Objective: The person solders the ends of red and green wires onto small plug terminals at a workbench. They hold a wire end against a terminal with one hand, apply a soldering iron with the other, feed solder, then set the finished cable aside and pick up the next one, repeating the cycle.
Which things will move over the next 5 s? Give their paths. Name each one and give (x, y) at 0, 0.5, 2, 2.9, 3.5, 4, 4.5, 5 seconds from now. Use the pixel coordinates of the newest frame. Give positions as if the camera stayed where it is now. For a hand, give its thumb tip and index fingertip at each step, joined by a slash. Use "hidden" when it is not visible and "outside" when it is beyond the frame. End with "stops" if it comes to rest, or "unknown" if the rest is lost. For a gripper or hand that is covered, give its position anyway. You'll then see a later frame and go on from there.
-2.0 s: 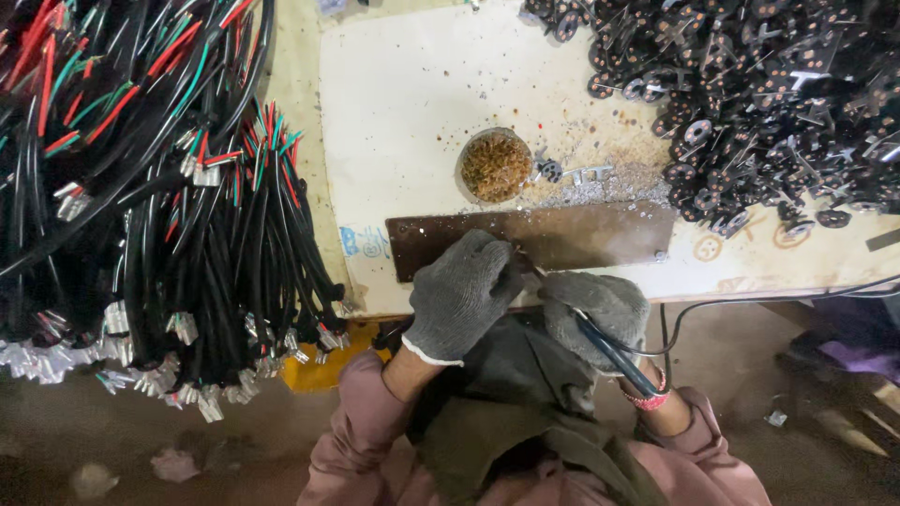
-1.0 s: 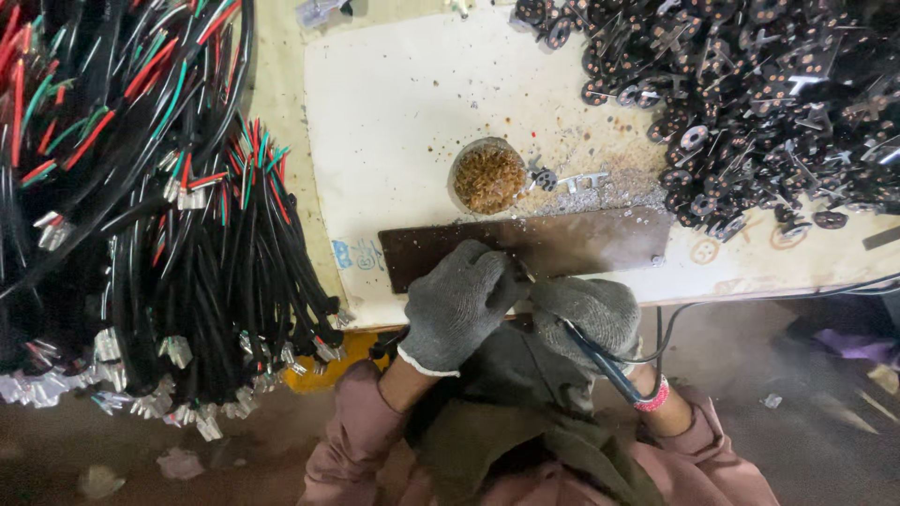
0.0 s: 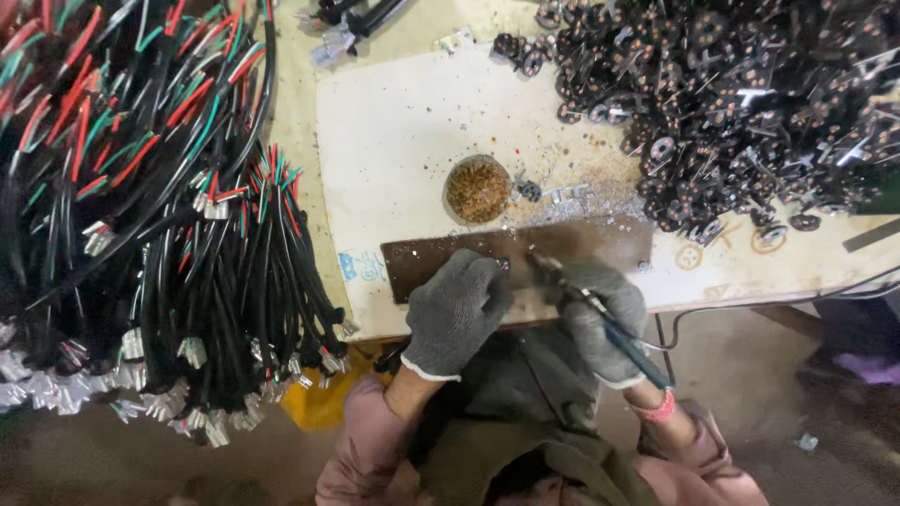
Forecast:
blue-handled soldering iron: (602, 318) (605, 214) (621, 288) (577, 296) (611, 310) (612, 313) (619, 298) (609, 287)
black cable with red and green wires: (397, 351) (367, 358) (361, 362) (398, 348) (403, 341) (404, 339) (420, 331) hidden
small black round plug terminal: (503, 266) (464, 261) (462, 255) (521, 255) (524, 267) (521, 264) (566, 276) hidden
left hand: (501, 282)/(492, 274) (462, 273)/(455, 270) (457, 270)/(456, 261) (520, 272)/(511, 263) (515, 283)/(512, 271) (515, 284)/(512, 275) (460, 325)/(453, 297) (345, 302)/(305, 292)
right hand: (574, 303)/(575, 303) (562, 157)/(563, 138) (579, 235)/(590, 213) (542, 264)/(554, 233) (579, 301)/(588, 273) (582, 283)/(591, 268) (577, 262)/(600, 245) (570, 255)/(587, 233)

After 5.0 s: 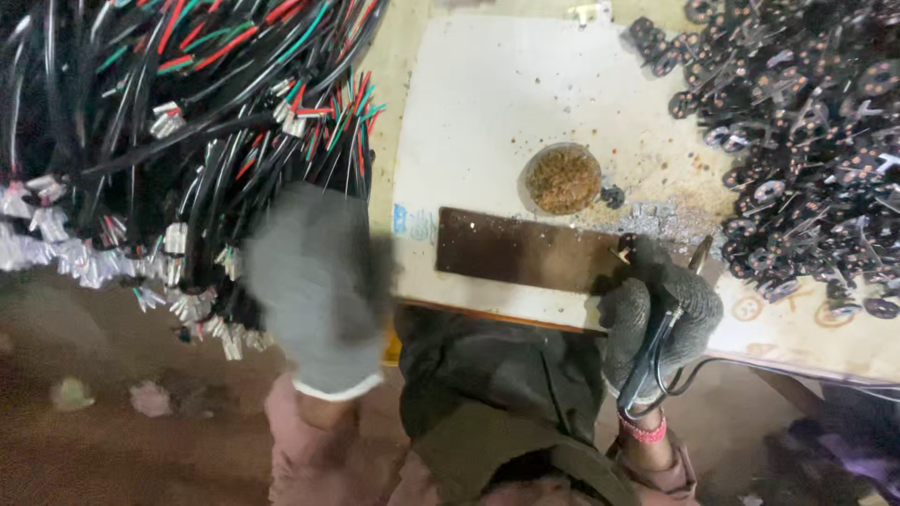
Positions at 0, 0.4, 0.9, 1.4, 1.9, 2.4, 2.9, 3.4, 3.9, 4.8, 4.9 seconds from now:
blue-handled soldering iron: (664, 330) (653, 321) (652, 330) (665, 369) (612, 367) (616, 357) (622, 367) (616, 368) (630, 365) (665, 329) (647, 323)
black cable with red and green wires: hidden hidden hidden (113, 276) (476, 328) (495, 326) (494, 327) (496, 332) (496, 340) (493, 273) (487, 285)
small black round plug terminal: (627, 245) (627, 245) (627, 245) (627, 245) (627, 245) (627, 245) (627, 245) (627, 245) (627, 245) (611, 260) (607, 263)
left hand: (396, 268)/(362, 248) (243, 202)/(202, 195) (230, 203)/(193, 179) (333, 334)/(334, 293) (520, 334)/(519, 323) (521, 328)/(522, 315) (529, 335)/(534, 321) (530, 341)/(531, 326) (534, 344)/(536, 330) (540, 259)/(524, 243) (531, 273)/(520, 263)
right hand: (631, 286)/(658, 269) (621, 276)/(634, 267) (623, 285)/(644, 273) (602, 320)/(617, 308) (574, 334)/(592, 319) (556, 334)/(577, 318) (554, 334)/(568, 319) (549, 351)/(569, 318) (557, 343)/(578, 328) (615, 282)/(656, 270) (600, 280)/(634, 266)

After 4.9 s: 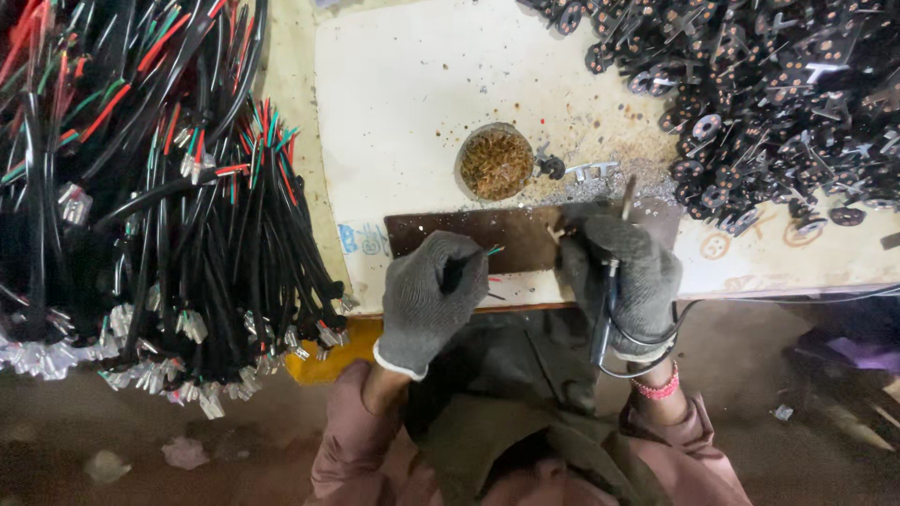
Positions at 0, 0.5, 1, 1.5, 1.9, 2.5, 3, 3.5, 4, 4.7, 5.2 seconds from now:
blue-handled soldering iron: (610, 281) (597, 330) (589, 331) (592, 332) (593, 330) (585, 338) (586, 329) (586, 339) (661, 324) (568, 289) (551, 339)
black cable with red and green wires: (447, 278) (413, 310) (407, 311) (411, 310) (409, 312) (408, 308) (407, 310) (409, 306) (408, 312) (409, 315) (472, 294)
small black round plug terminal: (561, 229) (523, 241) stops
left hand: (488, 256)/(475, 249) (511, 268)/(508, 244) (516, 267)/(509, 249) (527, 266)/(515, 260) (521, 266)/(513, 260) (523, 275)/(517, 256) (519, 268)/(513, 260) (532, 272)/(511, 262) (517, 271)/(507, 260) (526, 280)/(511, 248) (515, 254)/(504, 250)
right hand: (558, 248)/(585, 227) (568, 313)/(573, 277) (559, 304)/(561, 288) (564, 314)/(566, 295) (562, 307)/(564, 288) (559, 318)/(558, 301) (558, 313)/(563, 293) (570, 318)/(570, 301) (630, 299)/(631, 279) (550, 254)/(571, 242) (533, 317)/(528, 297)

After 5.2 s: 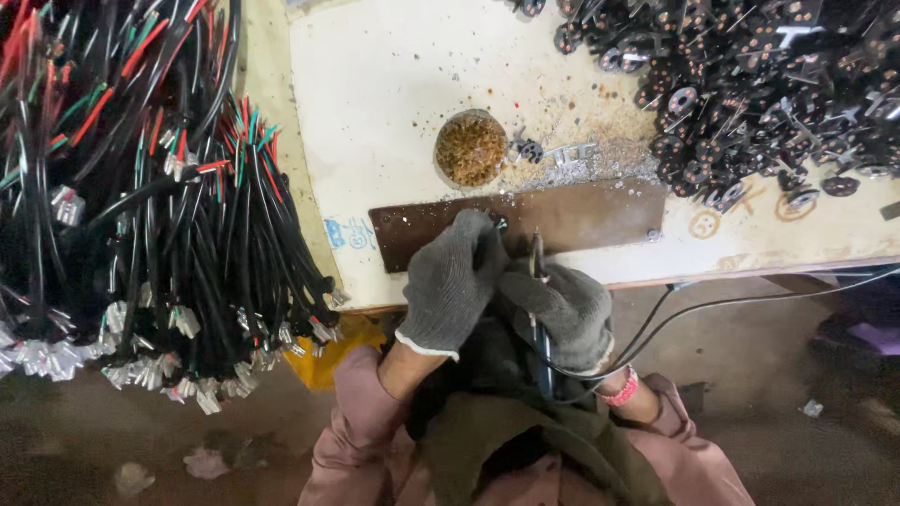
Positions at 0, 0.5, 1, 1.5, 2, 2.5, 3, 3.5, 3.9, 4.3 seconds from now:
blue-handled soldering iron: (539, 323) (582, 304) (593, 297) (596, 286) (599, 281) (624, 278) (612, 280) (578, 284) (574, 277) (576, 273)
black cable with red and green wires: (457, 281) (464, 280) (468, 284) (471, 281) (476, 279) (420, 248) (444, 257) (461, 273) (468, 267) (468, 267)
small black round plug terminal: (499, 222) (504, 225) (479, 223) (490, 225) (498, 222) (402, 167) (454, 200) (523, 222) stops
left hand: (498, 239)/(487, 235) (495, 263)/(482, 248) (494, 277)/(492, 262) (503, 272)/(500, 261) (512, 268)/(508, 255) (456, 213)/(443, 202) (477, 240)/(469, 231) (510, 264)/(508, 247) (512, 245)/(509, 230) (512, 247)/(509, 227)
right hand: (521, 302)/(513, 281) (525, 275)/(534, 264) (527, 276)/(544, 253) (531, 279)/(542, 251) (540, 264)/(571, 237) (564, 239)/(584, 232) (561, 244)/(574, 227) (535, 249)/(546, 231) (528, 255)/(547, 228) (531, 257)/(551, 224)

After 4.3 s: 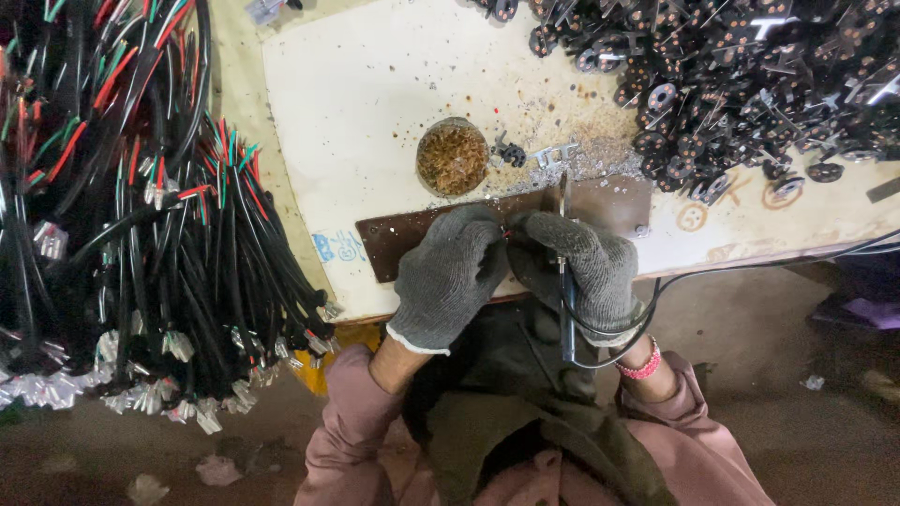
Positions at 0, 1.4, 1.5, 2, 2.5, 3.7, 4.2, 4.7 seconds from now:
blue-handled soldering iron: (565, 274) (596, 306) (590, 305) (588, 310) (581, 315) (653, 345) (587, 260) (595, 289)
black cable with red and green wires: (457, 274) (399, 316) (399, 314) (397, 313) (395, 311) (428, 285) (435, 277) (438, 271)
small black round plug terminal: (515, 224) (506, 226) (510, 227) (513, 228) (505, 228) (461, 247) (464, 240) (466, 233)
left hand: (500, 251)/(495, 232) (499, 245)/(499, 226) (499, 246)/(499, 230) (500, 246)/(498, 232) (502, 257)/(498, 234) (461, 251)/(452, 247) (461, 250)/(453, 252) (462, 245)/(453, 238)
right hand: (520, 260)/(537, 227) (552, 296)/(554, 268) (551, 295)/(552, 267) (557, 296)/(552, 271) (558, 296)/(553, 276) (600, 256)/(597, 247) (570, 219)/(560, 189) (569, 248)/(566, 231)

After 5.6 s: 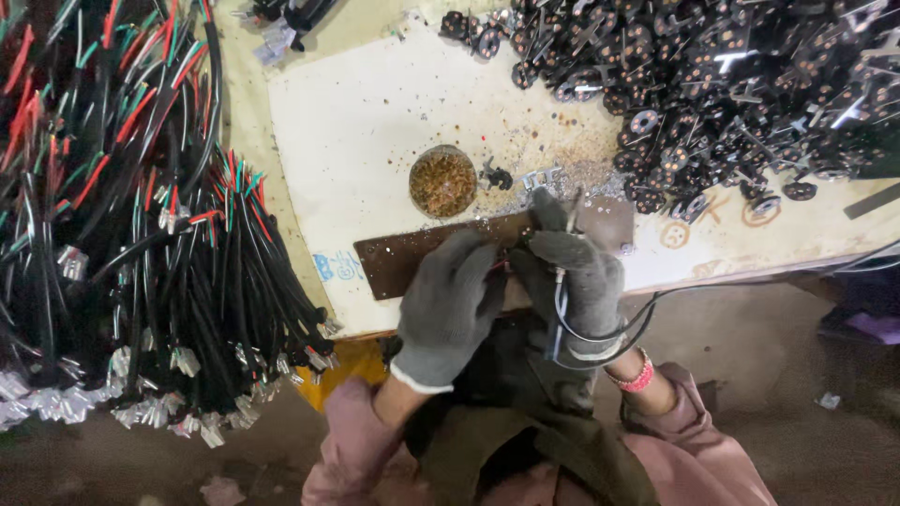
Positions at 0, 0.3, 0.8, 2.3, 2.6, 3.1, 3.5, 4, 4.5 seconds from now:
blue-handled soldering iron: (560, 288) (619, 277) (620, 268) (640, 337) (583, 313) (583, 315) (595, 327) (587, 321) (593, 305)
black cable with red and green wires: (450, 298) (423, 319) hidden hidden hidden hidden hidden hidden hidden
black cable with red and green wires: (121, 257) (121, 257) (121, 257) (451, 322) (463, 313) (460, 313) (465, 320) (466, 327) (471, 314)
small black round plug terminal: (515, 256) (551, 280) hidden hidden hidden hidden hidden hidden hidden
left hand: (491, 287)/(482, 263) (441, 313)/(442, 274) (256, 259)/(236, 223) (490, 314)/(487, 301) (490, 312)/(486, 293) (487, 309)/(484, 296) (494, 321)/(492, 298) (494, 323)/(492, 306) (505, 308)/(503, 295)
right hand: (537, 257)/(553, 250) (585, 245)/(612, 230) (578, 237)/(591, 220) (573, 295)/(575, 273) (531, 293)/(545, 271) (520, 300)/(533, 281) (524, 306)/(539, 284) (521, 317)/(549, 271) (528, 292)/(534, 277)

